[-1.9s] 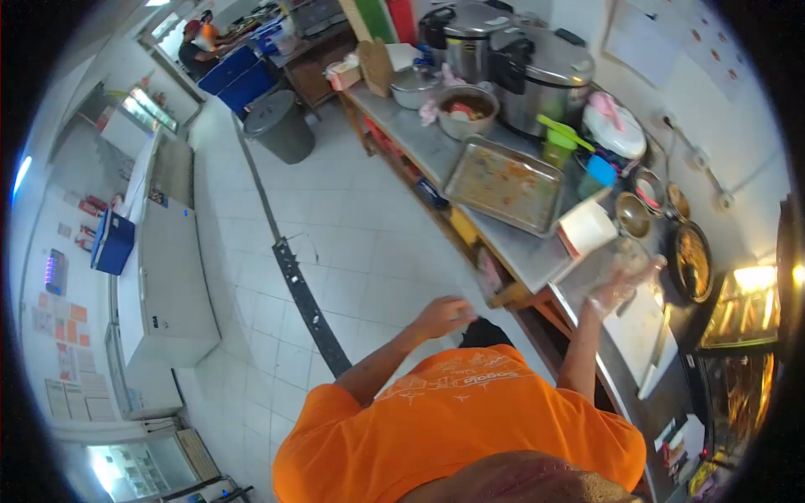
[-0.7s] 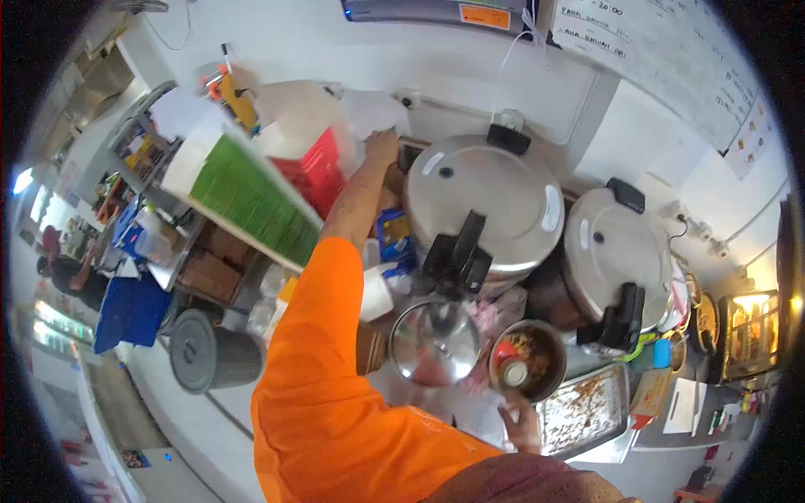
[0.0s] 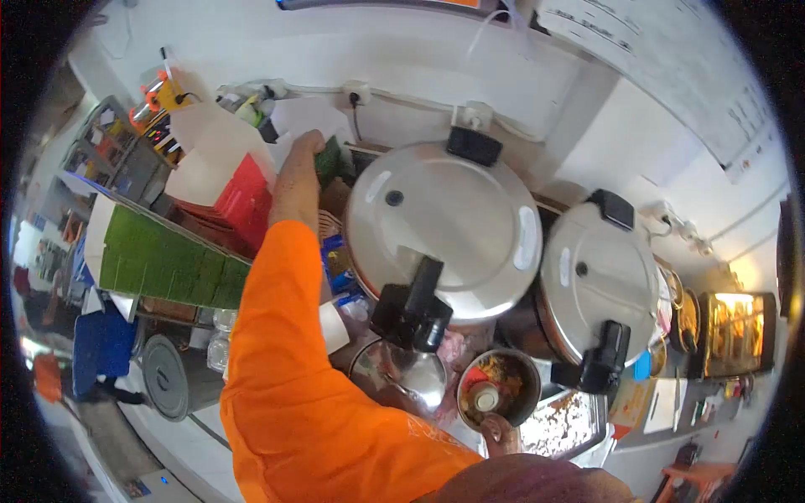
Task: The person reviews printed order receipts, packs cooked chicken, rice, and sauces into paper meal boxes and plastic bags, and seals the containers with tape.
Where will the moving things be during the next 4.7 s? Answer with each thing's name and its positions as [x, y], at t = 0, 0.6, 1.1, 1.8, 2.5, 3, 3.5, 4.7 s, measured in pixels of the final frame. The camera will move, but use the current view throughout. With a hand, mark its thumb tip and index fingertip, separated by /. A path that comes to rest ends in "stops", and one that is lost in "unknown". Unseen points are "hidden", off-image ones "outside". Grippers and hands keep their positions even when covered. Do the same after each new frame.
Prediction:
stained metal tray: [562, 425] [562, 425] [562, 425] [562, 425] [562, 425] [562, 425] [562, 425] [564, 447]
green paper meal box: [314, 130] [301, 98] [501, 437] [465, 444] stops
silver rice cooker lid: [599, 283] [599, 283] [599, 283] [607, 281] [668, 224] [667, 217] hidden [600, 288]
left hand: [319, 150]/[316, 147] [330, 106]/[330, 103] outside [608, 387]/[603, 340] [736, 315]/[747, 232] [753, 278]/[742, 191] unknown
right hand: [484, 428]/[487, 420] [479, 462]/[485, 455] outside/[473, 486] [518, 472]/[512, 471] [617, 356]/[621, 339] [563, 273]/[562, 258] unknown

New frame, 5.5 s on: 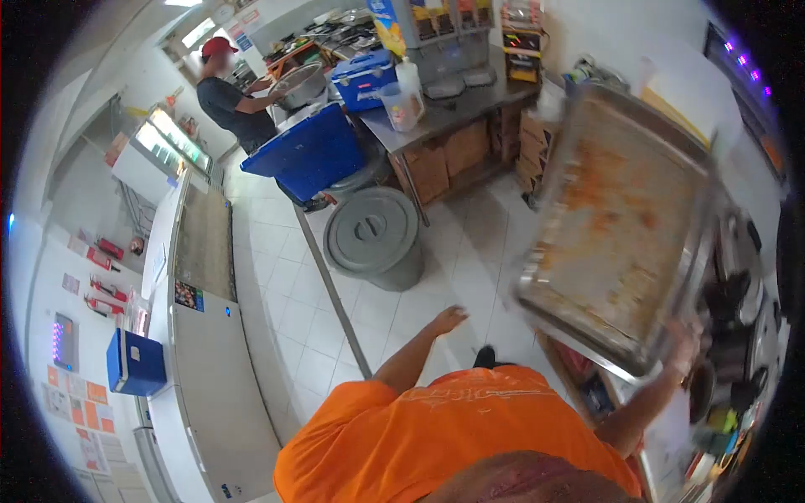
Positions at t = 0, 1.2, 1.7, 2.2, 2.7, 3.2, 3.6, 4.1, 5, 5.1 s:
stained metal tray: [619, 226] [362, 62] [368, 55] stops
clear plastic clamshell container: hidden hidden [551, 259] [551, 259] [549, 256] [546, 266] [546, 256] [553, 249] [637, 294] [642, 354]
left hand: [464, 318]/[466, 310] [383, 218]/[385, 223] [461, 174]/[466, 169] [528, 257]/[553, 262] [532, 251]/[554, 257] [537, 254]/[555, 252] [536, 247]/[542, 250] [577, 176]/[580, 176] [653, 238]/[653, 243] [665, 295]/[664, 298]
right hand: [670, 321]/[681, 309] [387, 52]/[395, 51] [484, 187]/[488, 183] [505, 391]/[502, 391] [530, 354]/[529, 358] [529, 262]/[527, 261] [529, 255]/[526, 257] [515, 266]/[520, 263] [621, 346]/[626, 345] [620, 403]/[621, 396]

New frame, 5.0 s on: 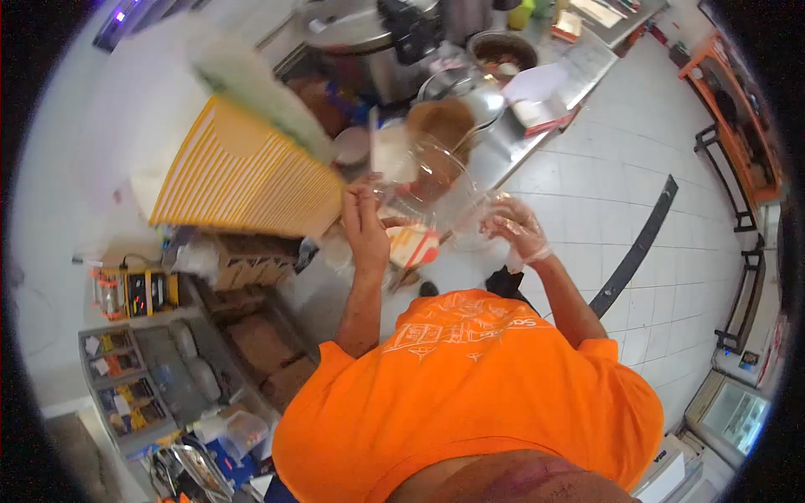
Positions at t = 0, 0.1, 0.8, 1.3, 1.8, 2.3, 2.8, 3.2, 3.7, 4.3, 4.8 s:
green paper meal box: [538, 101] [538, 101] [538, 101] [538, 101] [538, 101] [538, 101] [538, 101] [538, 101] [545, 98] [613, 23] [617, 1]
silver rice cooker lid: [358, 19] [358, 19] [358, 19] [365, 10] outside outside [371, 6] stops
white wrapped rice portion: [526, 112] [526, 112] [526, 112] [526, 112] [526, 112] [526, 112] [526, 112] [526, 112] [542, 109] [615, 29] [614, 3]
clear plastic clamshell container: [434, 195] [503, 175] [573, 69] [557, 60] [557, 60] [557, 60] [557, 60] [557, 60] [588, 68] [660, 46] [668, 27]
pink-printed wrapped rice portion: hidden hidden hidden hidden hidden [352, 19] [592, 24] [573, 67] [599, 74] [666, 51] [673, 32]
left hand: [367, 190]/[372, 186] [441, 161]/[443, 160] [466, 17]/[429, 4] outside outside outside [427, 16]/outside [540, 106]/[519, 111] [536, 108]/[532, 125] [607, 24]/[609, 29] outside/[607, 3]
right hand: [503, 217]/[493, 200] [558, 196]/[542, 187] [581, 94]/[581, 94] [570, 33]/[571, 28] [379, 12]/[373, 12] [356, 32]/[345, 33] [594, 22]/[584, 19] [572, 64]/[572, 54] [607, 70]/[605, 72] [670, 51]/[669, 49] [676, 30]/[674, 31]

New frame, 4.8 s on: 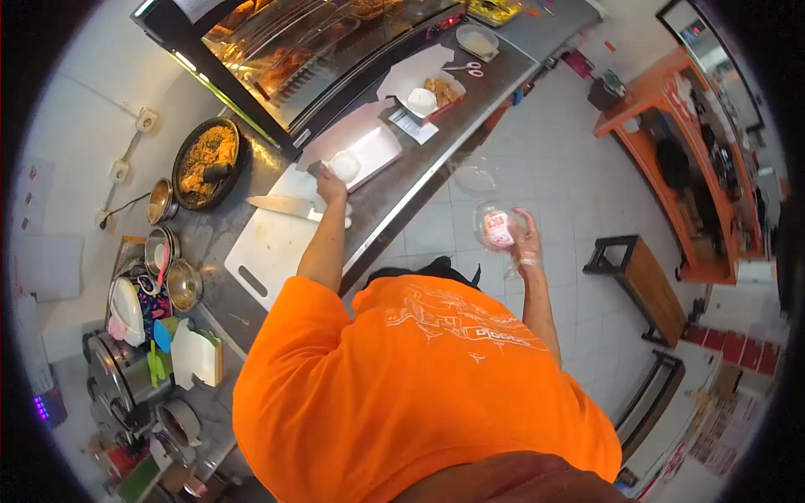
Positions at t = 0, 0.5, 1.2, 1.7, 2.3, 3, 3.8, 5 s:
green paper meal box: [357, 150] [329, 137] stops
white wrapped rice portion: [343, 165] [329, 160] stops
clear plastic clamshell container: [488, 206] [407, 155] [379, 161] stops
pink-printed wrapped rice portion: [497, 229] [425, 168] [371, 175] hidden hidden hidden hidden hidden
white cutting board: [277, 241] [277, 241] [277, 241] [277, 241] [277, 241] [285, 241] [175, 218] [152, 232]
white-handled kitchen knife: [292, 207] [292, 207] [292, 207] [292, 207] [292, 207] [292, 207] hidden [196, 150]
black serving spoon: [216, 172] [216, 172] [216, 172] [193, 183] [198, 186] [213, 171] stops
portion of fried chicken pieces: hidden hidden hidden [195, 183] [202, 187] [349, 133] stops
left hand: [321, 165]/[328, 171] [310, 167]/[308, 171] [319, 261]/[314, 262] [277, 332]/[277, 333] [245, 298]/[244, 298] [256, 286]/[243, 292] [175, 265]/[167, 264] [148, 279]/[140, 279]
right hand: [510, 222]/[513, 211] [427, 155]/[431, 149] [388, 174]/[392, 172] [196, 184]/[182, 174] [184, 177]/[185, 178] [319, 185]/[318, 179] [190, 196]/[183, 188] [208, 148]/[209, 137]

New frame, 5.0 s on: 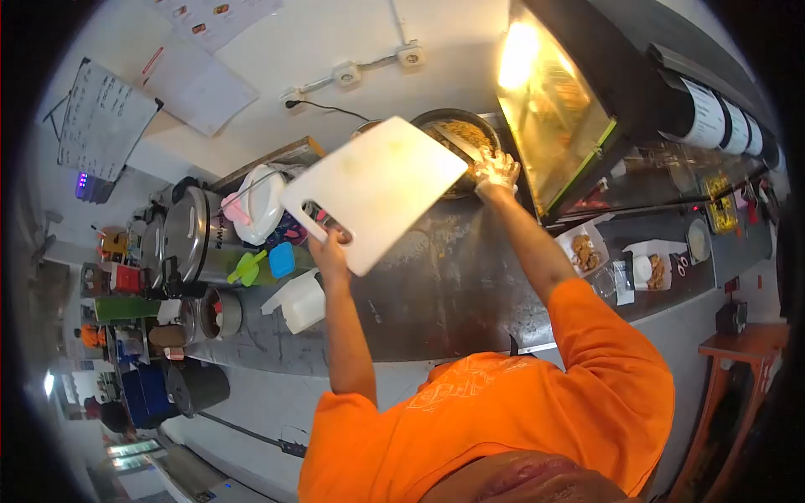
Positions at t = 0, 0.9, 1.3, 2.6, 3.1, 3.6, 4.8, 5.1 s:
green paper meal box: [582, 248] [582, 248] [557, 253] [555, 302] stops
white wrapped rice portion: [560, 261] [560, 261] [542, 262] hidden hidden hidden hidden hidden
clear plastic clamshell container: [590, 294] [590, 294] [584, 298] [581, 278] stops
white cutting board: [375, 192] [471, 160] [517, 147] [517, 147] [517, 147] [517, 147] hidden hidden
white-handled kitchen knife: [463, 146] [494, 173] [494, 173] [494, 173] hidden hidden hidden hidden
portion of fried chicken pieces: [585, 251] [585, 251] [571, 257] [552, 308] [552, 308] [552, 308] [552, 308] hidden
printed order receipt: hidden hidden hidden [737, 162] [666, 267] [529, 304] stops
printed order receipt: [623, 280] [623, 280] [623, 280] [623, 280] [623, 280] [623, 280] [711, 277] [730, 266]
red paper meal box with chicken and rice: [652, 267] [652, 267] [652, 267] [652, 267] [652, 267] [652, 267] [734, 293] [742, 278]
left hand: [338, 236]/[328, 226] [536, 252]/[519, 254] [521, 271]/[516, 267] [757, 189]/[756, 150] [672, 289]/[672, 285] [532, 320]/[526, 315] [711, 288]/[711, 271] [730, 272]/[732, 259]
right hand: [481, 162]/[487, 150] [608, 313]/[608, 314] [590, 312]/[593, 309] [650, 357]/[652, 352] [655, 369]/[654, 368] [685, 292]/[684, 294] [743, 306]/[738, 310] [751, 287]/[747, 291]

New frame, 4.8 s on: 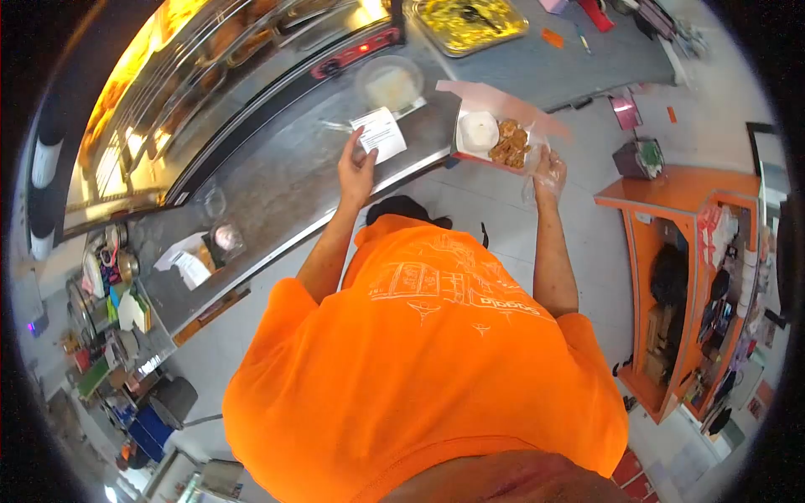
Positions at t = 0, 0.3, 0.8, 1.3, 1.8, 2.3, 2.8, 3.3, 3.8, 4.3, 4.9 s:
printed order receipt: [379, 135] [491, 90] [497, 76] [504, 82] [504, 82] [504, 82] [504, 82] [504, 82] [541, 82] [607, 42] [627, 30]
red paper meal box with chicken and rice: [496, 132] [547, 100] [526, 67] [521, 60] stops
orange sauce packet: [552, 39] [552, 39] [552, 39] [551, 43] [540, 55] [535, 48] stops
blue pen: [582, 38] [582, 38] [582, 38] [582, 38] [582, 38] [582, 38] [582, 38] [584, 43] [617, 51] [606, 57] [600, 53]
left hand: [377, 153]/[363, 130] [487, 100]/[481, 78] [505, 92]/[496, 73] [517, 100]/[502, 82] [567, 102]/[557, 100] [489, 80]/[481, 69] [417, 79]/[404, 90] [560, 107]/[531, 93] [570, 86]/[543, 90] [592, 69]/[585, 55] [596, 65]/[585, 48]
right hand: [543, 147]/[539, 155] [585, 112]/[580, 119] [557, 57]/[555, 65] [558, 44]/[559, 43] [561, 50]/[565, 34] [462, 31]/[461, 24] [565, 50]/[559, 60] [586, 34]/[578, 28] [608, 49]/[610, 48] [604, 49]/[597, 55] [601, 53]/[595, 46]

